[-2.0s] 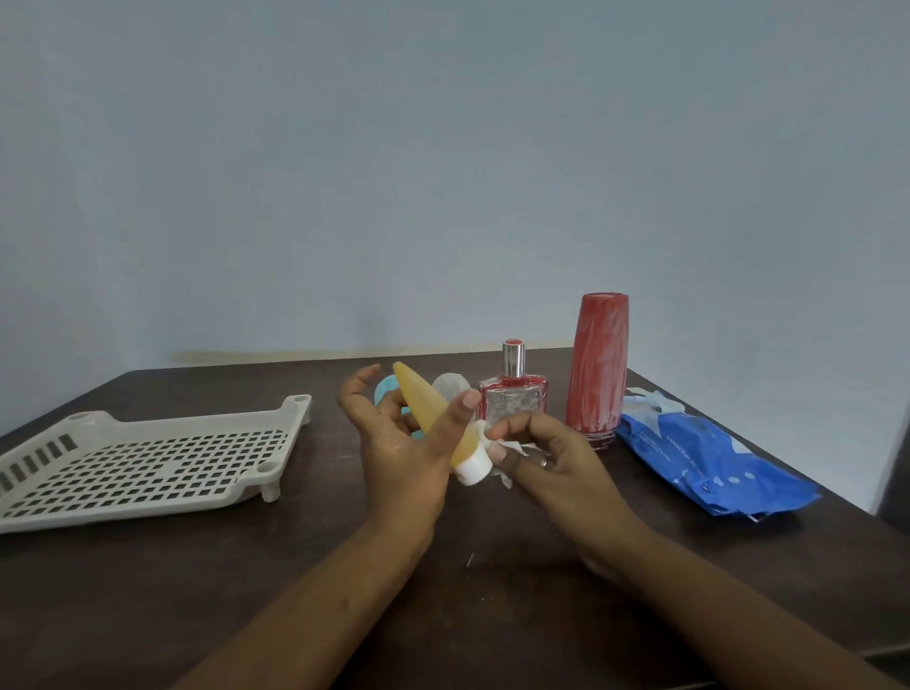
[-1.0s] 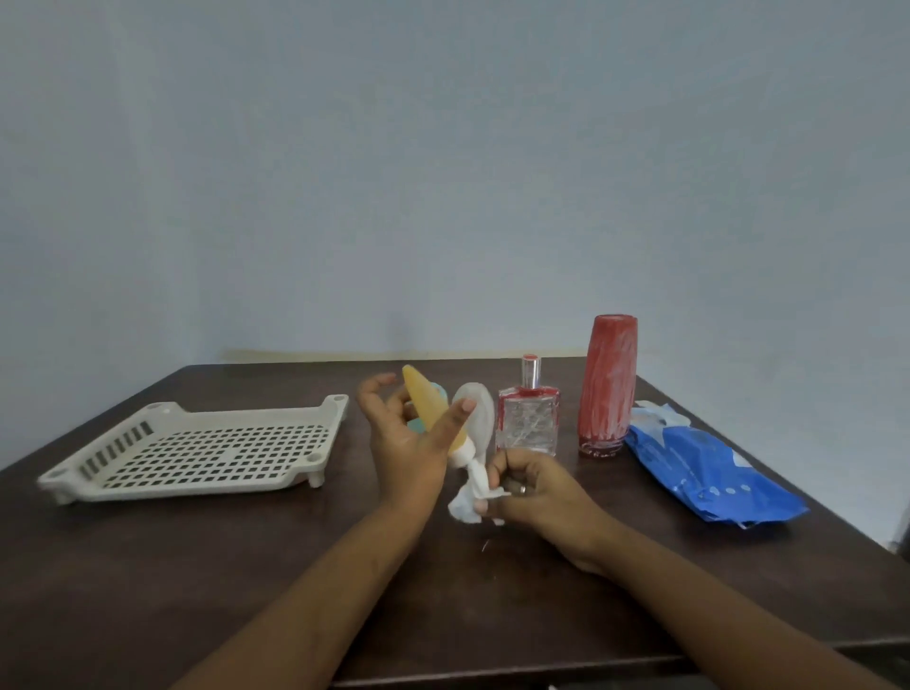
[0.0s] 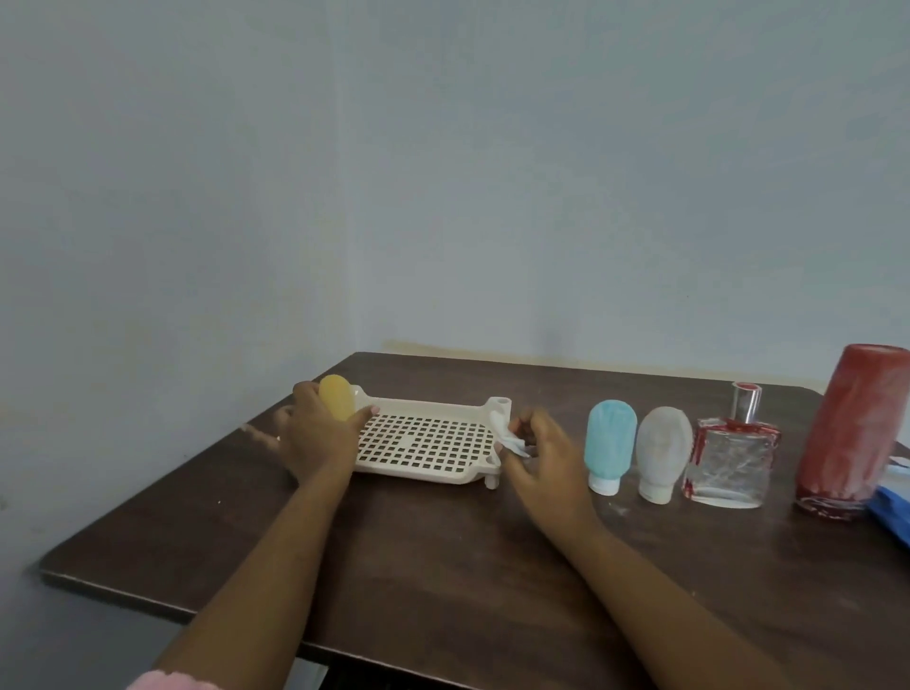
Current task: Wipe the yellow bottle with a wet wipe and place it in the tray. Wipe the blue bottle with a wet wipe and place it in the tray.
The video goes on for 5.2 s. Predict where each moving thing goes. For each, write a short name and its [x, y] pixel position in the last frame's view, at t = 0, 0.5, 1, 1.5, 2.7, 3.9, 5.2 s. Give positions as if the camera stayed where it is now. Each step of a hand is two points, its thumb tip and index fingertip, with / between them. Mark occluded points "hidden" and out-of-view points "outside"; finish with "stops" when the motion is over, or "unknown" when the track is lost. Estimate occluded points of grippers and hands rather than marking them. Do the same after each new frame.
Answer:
yellow squeeze bottle: [338, 411] [317, 413] [319, 413] [313, 416] [311, 417] [315, 417] [356, 420]
white wet wipe: [509, 437] [504, 443] [503, 445] [503, 447] [507, 450] [534, 485] [630, 489]
left hand: [372, 399]/[317, 394] [355, 398]/[298, 396] [361, 418]/[294, 398] [346, 429]/[301, 424] [338, 434]/[292, 426] [362, 417]/[271, 377] [592, 493]/[576, 459]
right hand: [505, 443]/[511, 439] [498, 449]/[504, 442] [496, 454]/[503, 445] [495, 455]/[503, 445] [497, 458]/[507, 445] [526, 494]/[525, 480] [620, 496]/[623, 467]

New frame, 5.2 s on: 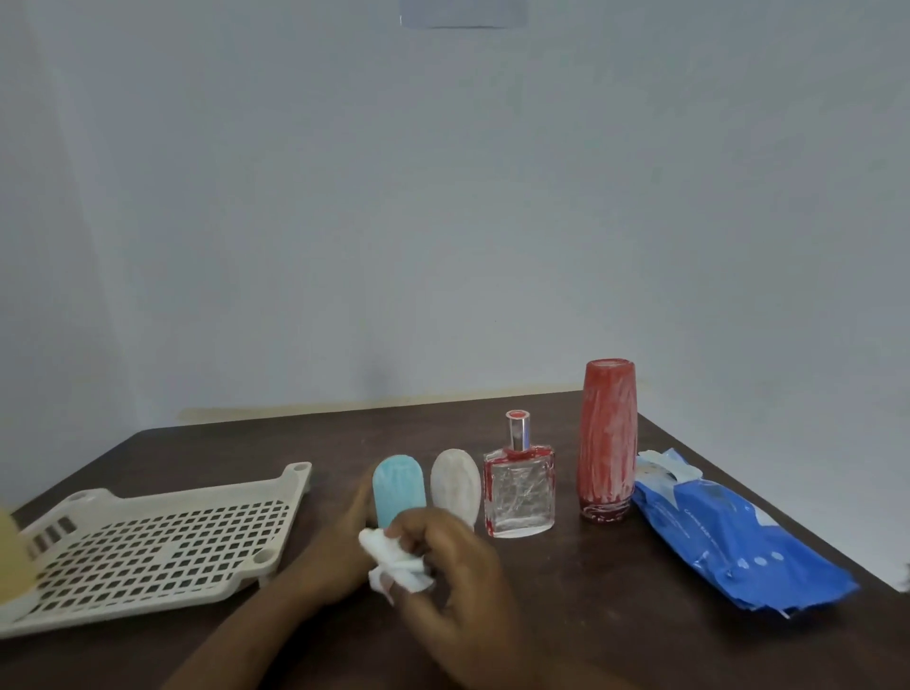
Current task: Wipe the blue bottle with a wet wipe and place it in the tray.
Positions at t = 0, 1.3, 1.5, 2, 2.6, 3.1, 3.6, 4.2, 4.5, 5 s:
blue squeeze bottle: [400, 501] [362, 510] [361, 515] [361, 516] [354, 523] [350, 522] [355, 523] [367, 526] [367, 527] [374, 530]
white wet wipe: [395, 562] [401, 552] [399, 548] [388, 557] [395, 553] [392, 560] [386, 567] [426, 546] [420, 556] [430, 546]
left hand: [395, 556]/[383, 518] [400, 558]/[392, 506] [403, 564]/[389, 507] [407, 573]/[396, 519] [393, 579]/[388, 540] [386, 573]/[381, 547] [399, 591]/[402, 541] [407, 597]/[410, 531] [408, 594]/[408, 535] [416, 598]/[414, 535]
right hand: [388, 572]/[382, 540] [411, 548]/[379, 528] [422, 542]/[384, 525] [411, 554]/[364, 541] [407, 564]/[363, 556] [400, 572]/[353, 563] [403, 568]/[362, 544] [411, 533]/[404, 521] [399, 550]/[388, 538] [411, 535]/[399, 525]

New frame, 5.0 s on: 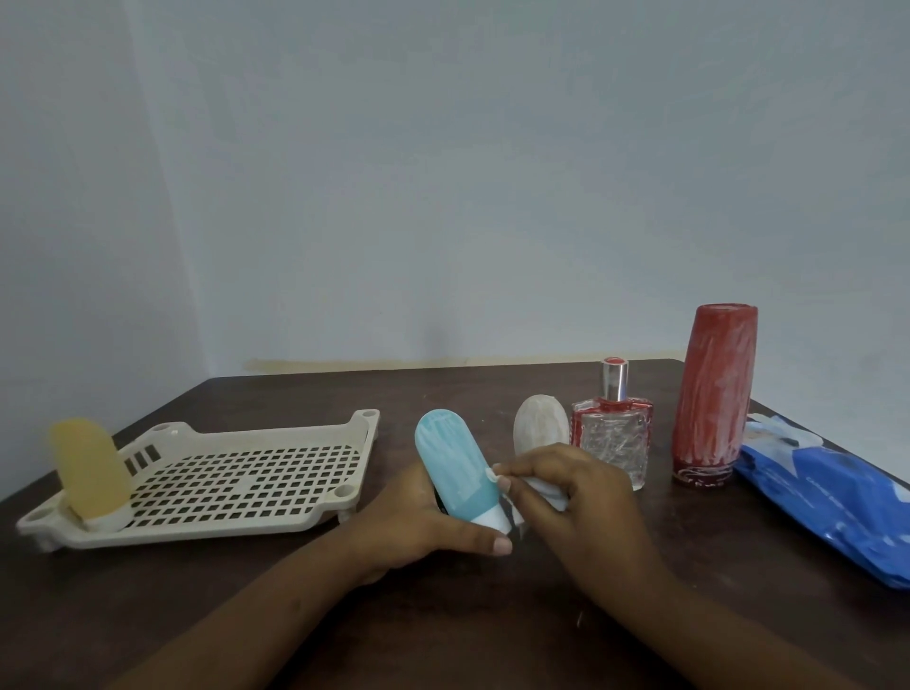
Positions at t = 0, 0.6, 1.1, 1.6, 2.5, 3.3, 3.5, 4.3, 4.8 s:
white wet wipe: [523, 491] [491, 505] [484, 500] [478, 498] [466, 497] [515, 480] [482, 489] [471, 488] [515, 492]
left hand: [506, 544]/[500, 481] [500, 539]/[495, 482] [504, 537]/[493, 487] [503, 528]/[484, 481] [500, 532]/[482, 483] [512, 539]/[501, 472] [505, 541]/[499, 484] [498, 539]/[493, 483] [516, 546]/[505, 475]
right hand: [503, 478]/[488, 467] [481, 503]/[465, 490] [486, 501]/[466, 490] [486, 503]/[469, 495] [485, 527]/[462, 499] [500, 474]/[484, 455] [488, 495]/[464, 480] [501, 522]/[469, 483] [512, 475]/[488, 454]

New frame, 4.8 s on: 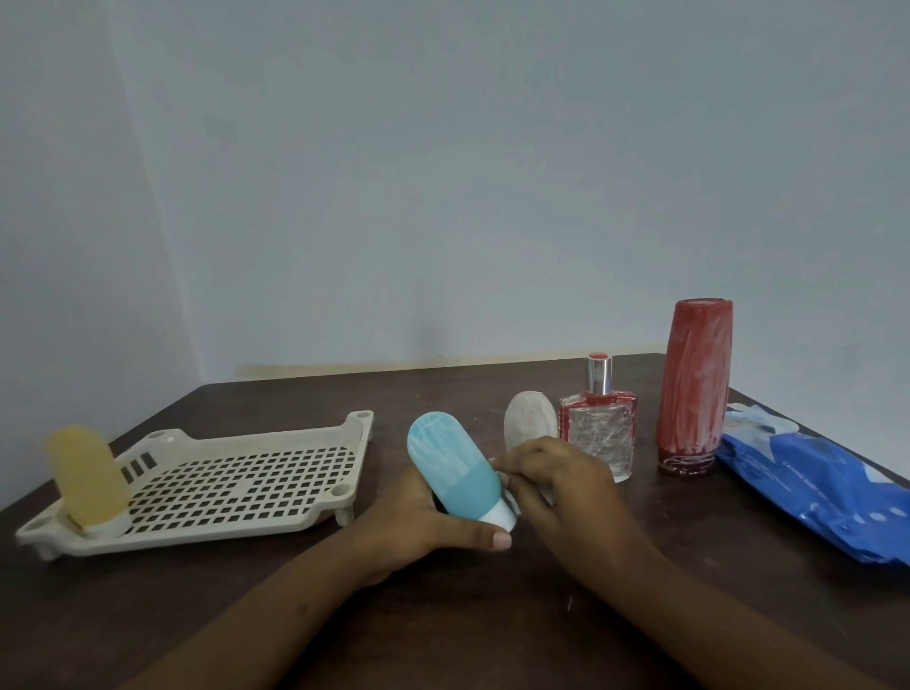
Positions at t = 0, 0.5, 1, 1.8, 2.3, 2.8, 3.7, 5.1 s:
blue squeeze bottle: [458, 471] [460, 471] [459, 468] [460, 473] [467, 479] [467, 471] [471, 483] [480, 483]
white wet wipe: [506, 485] [492, 477] [462, 502] [497, 466] [483, 473] [454, 497] [523, 477] [523, 462]
left hand: [508, 536]/[496, 469] [509, 531]/[499, 480] [488, 515]/[477, 491] [509, 540]/[498, 466] [517, 541]/[506, 482] [497, 526]/[491, 502] [518, 549]/[512, 480] [532, 551]/[521, 469]
right hand: [502, 469]/[479, 450] [486, 475]/[470, 463] [470, 526]/[442, 507] [507, 475]/[487, 462] [489, 487]/[472, 467] [478, 517]/[447, 496] [501, 459]/[491, 444] [512, 445]/[500, 430]

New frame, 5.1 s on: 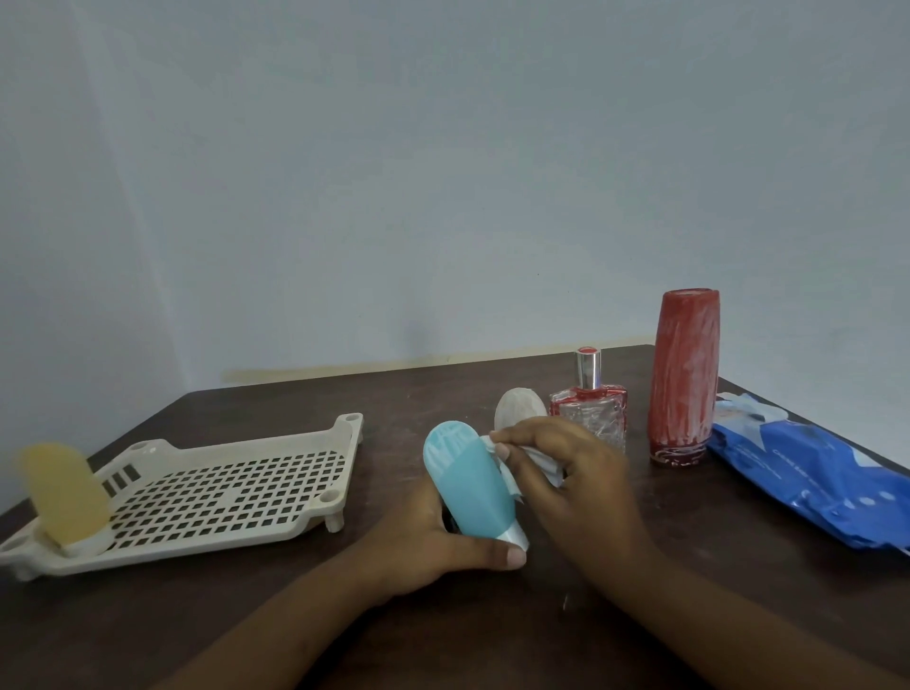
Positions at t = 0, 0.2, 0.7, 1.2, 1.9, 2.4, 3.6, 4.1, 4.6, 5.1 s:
blue squeeze bottle: [472, 485] [479, 490] [472, 481] [485, 489] [488, 495] [492, 501] [457, 476] [453, 460] [449, 457] [428, 472]
white wet wipe: [515, 462] [514, 466] [445, 489] [486, 444] [467, 467] [468, 453] [500, 495] [500, 496] [499, 516] [492, 498]
left hand: [526, 553]/[513, 469] [530, 557]/[523, 477] [510, 546]/[509, 508] [534, 562]/[524, 497] [537, 558]/[526, 491] [543, 563]/[528, 496] [511, 535]/[498, 478] [510, 538]/[475, 472] [500, 524]/[470, 448] [481, 458]/[449, 419]
right hand: [503, 446]/[491, 430] [496, 445]/[486, 434] [463, 508]/[440, 491] [500, 452]/[483, 439] [485, 477]/[461, 454] [486, 469]/[465, 441] [489, 463]/[483, 465] [485, 472]/[476, 490] [487, 495]/[481, 526] [495, 473]/[470, 454]

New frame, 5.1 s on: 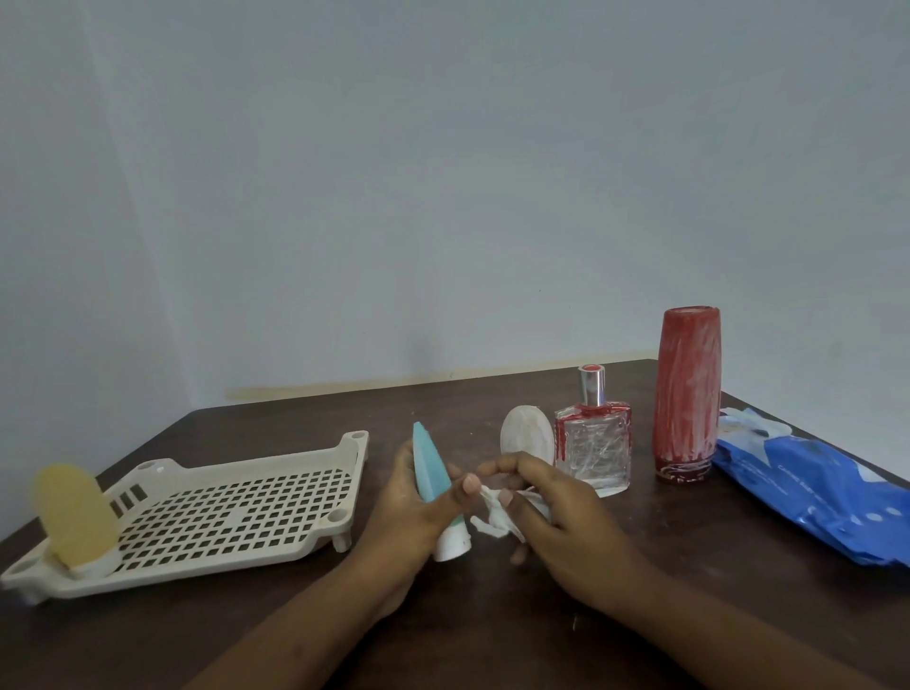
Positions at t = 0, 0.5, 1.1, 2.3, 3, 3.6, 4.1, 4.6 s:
blue squeeze bottle: [437, 488] [445, 484] [450, 490] [447, 484] [456, 491] stops
white wet wipe: [499, 514] [498, 523] [506, 510] [502, 515] [508, 504] [473, 539] stops
left hand: [489, 474]/[455, 435] [431, 445]/[451, 437] [394, 426]/[454, 433] [395, 425]/[440, 415] [406, 425]/[453, 422] [411, 440]/[448, 411] [423, 439]/[456, 409] [420, 438]/[460, 411]
right hand: [502, 488]/[477, 470] [518, 506]/[467, 488] [506, 484]/[481, 472] [478, 501]/[470, 495] [490, 497]/[478, 487] [471, 533]/[459, 531] [471, 539]/[458, 536] [474, 541]/[463, 536]

